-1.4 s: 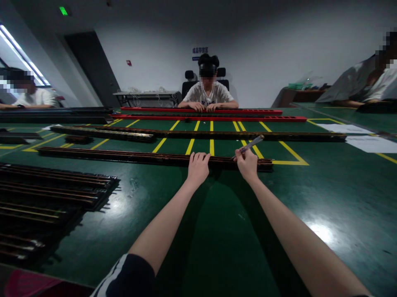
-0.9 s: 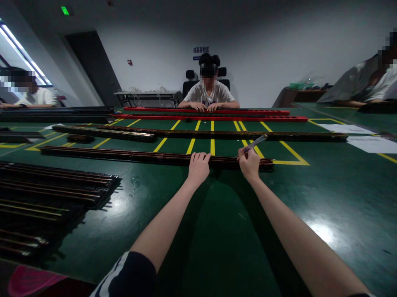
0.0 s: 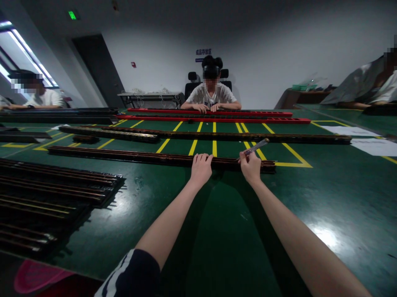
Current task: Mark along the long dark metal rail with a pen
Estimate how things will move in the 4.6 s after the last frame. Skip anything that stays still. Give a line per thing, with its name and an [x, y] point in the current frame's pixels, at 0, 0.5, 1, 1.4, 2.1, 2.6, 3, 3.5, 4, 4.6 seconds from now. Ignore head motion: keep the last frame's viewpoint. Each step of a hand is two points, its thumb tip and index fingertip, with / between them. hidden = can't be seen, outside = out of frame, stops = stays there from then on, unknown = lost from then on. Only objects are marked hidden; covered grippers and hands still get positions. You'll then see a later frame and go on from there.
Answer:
gray marking pen: [255, 148] [255, 149] [256, 150] [254, 149] [257, 150] [258, 151] [258, 151] [258, 151] [263, 150] [260, 151]
long dark metal rail: [164, 159] [164, 159] [166, 159] [165, 159] [163, 159] [161, 160] [159, 160] [157, 160] [156, 159] [152, 159]
left hand: [208, 163]/[213, 157] [208, 163]/[214, 157] [216, 165]/[219, 157] [221, 164]/[219, 157] [218, 163]/[219, 157] [218, 163]/[219, 157] [216, 163]/[218, 157] [215, 163]/[219, 157] stops
right hand: [239, 150]/[240, 157] [239, 153]/[240, 159] [241, 154]/[240, 158] [239, 153]/[239, 158] [241, 152]/[241, 157] [242, 152]/[242, 157] [242, 152]/[243, 157] [243, 152]/[243, 159] [249, 150]/[248, 159] [245, 152]/[245, 158]

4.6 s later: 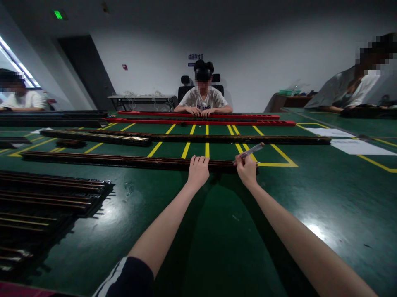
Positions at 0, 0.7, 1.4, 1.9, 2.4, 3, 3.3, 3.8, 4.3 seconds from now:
gray marking pen: [250, 152] [249, 152] [255, 152] [257, 152] [259, 152] [257, 152] [257, 151] [259, 153] [264, 154]
long dark metal rail: [143, 163] [137, 163] [137, 163] [136, 163] stops

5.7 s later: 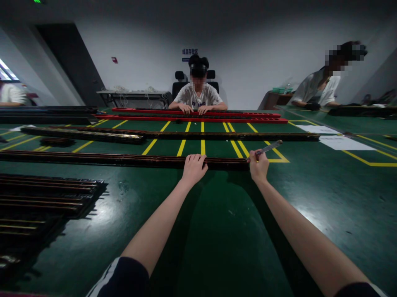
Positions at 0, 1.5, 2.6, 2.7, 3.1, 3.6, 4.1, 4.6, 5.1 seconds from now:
gray marking pen: [266, 149] [271, 150] [228, 169] [222, 171] [215, 170] [234, 161] [219, 170] [239, 160] [219, 167]
long dark metal rail: [126, 161] [127, 161] [137, 161] [138, 162] [146, 163] [165, 165] [184, 166] [203, 166] [218, 168]
left hand: [206, 163]/[207, 157] [206, 164]/[207, 158] [197, 162]/[196, 156] [199, 164]/[197, 156] [200, 163]/[202, 157] [191, 164]/[192, 159] [203, 169]/[212, 158] [190, 162]/[190, 159] [206, 165]/[207, 154]
right hand: [251, 148]/[251, 155] [258, 147]/[255, 154] [220, 159]/[218, 161] [215, 162]/[213, 163] [211, 165]/[214, 166] [233, 156]/[235, 158] [215, 162]/[217, 165] [238, 155]/[239, 159] [216, 161]/[219, 166]

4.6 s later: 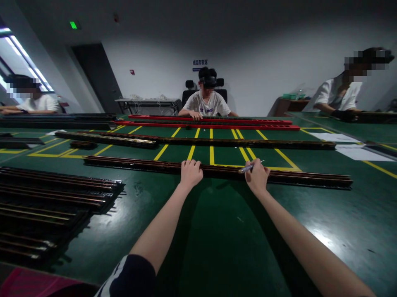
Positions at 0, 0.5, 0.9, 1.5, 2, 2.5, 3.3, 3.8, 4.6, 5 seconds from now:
gray marking pen: [249, 167] [228, 173] [253, 165] [224, 177] [242, 169] [235, 175] [232, 180] [232, 179] [188, 165] [176, 151]
long dark metal rail: [212, 172] [227, 174] [244, 174] [252, 176] [259, 177] [262, 177] [257, 177] [252, 177] [226, 175] [221, 174]
left hand: [200, 167]/[200, 164] [215, 171]/[216, 160] [194, 166]/[197, 163] [209, 169]/[209, 167] [183, 164]/[187, 163] [192, 167]/[194, 165] [202, 169]/[202, 166] [191, 159]/[195, 159] [144, 163]/[152, 165] [145, 164]/[152, 166]
right hand: [248, 162]/[249, 166] [226, 167]/[228, 172] [252, 162]/[252, 168] [222, 170]/[223, 173] [240, 163]/[241, 169] [232, 166]/[233, 170] [226, 170]/[229, 174] [226, 170]/[229, 175] [175, 160]/[174, 160] [164, 151]/[165, 160]

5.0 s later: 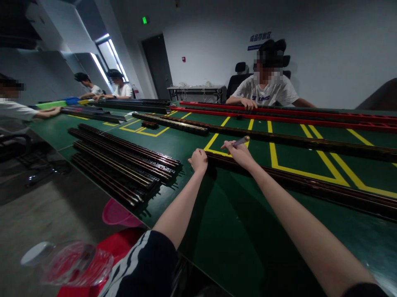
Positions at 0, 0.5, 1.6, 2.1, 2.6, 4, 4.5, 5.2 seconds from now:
gray marking pen: [237, 143] [229, 144] [234, 143] [227, 144] [228, 145] [234, 145] [237, 146] [243, 146]
long dark metal rail: [292, 181] [276, 177] [288, 180] [293, 183] [295, 183] [299, 182] [301, 184] [302, 184]
right hand: [225, 142]/[222, 150] [216, 143]/[218, 147] [220, 144]/[220, 147] [216, 149]/[215, 148] [219, 143]/[216, 148] [222, 143]/[221, 149] [227, 145]/[225, 150] [232, 144]/[230, 150]

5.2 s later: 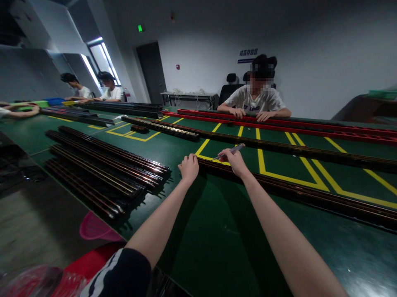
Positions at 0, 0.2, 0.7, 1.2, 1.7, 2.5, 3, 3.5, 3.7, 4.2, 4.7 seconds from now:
gray marking pen: [231, 152] [230, 152] [229, 151] [229, 151] [229, 151] [230, 152] [231, 151] [234, 152] [238, 153] [240, 154] [242, 154]
long dark metal rail: [287, 190] [288, 190] [287, 190] [287, 190] [287, 190] [289, 190] [292, 191] [294, 192] [296, 193] stops
right hand: [221, 150]/[219, 156] [219, 150]/[218, 156] [219, 150]/[218, 156] [219, 151]/[218, 156] [219, 150]/[218, 156] [219, 151]/[218, 157] [221, 151]/[219, 156] [224, 152]/[222, 157] [225, 152]/[225, 158] [228, 154]/[227, 159] [231, 154]/[230, 159]

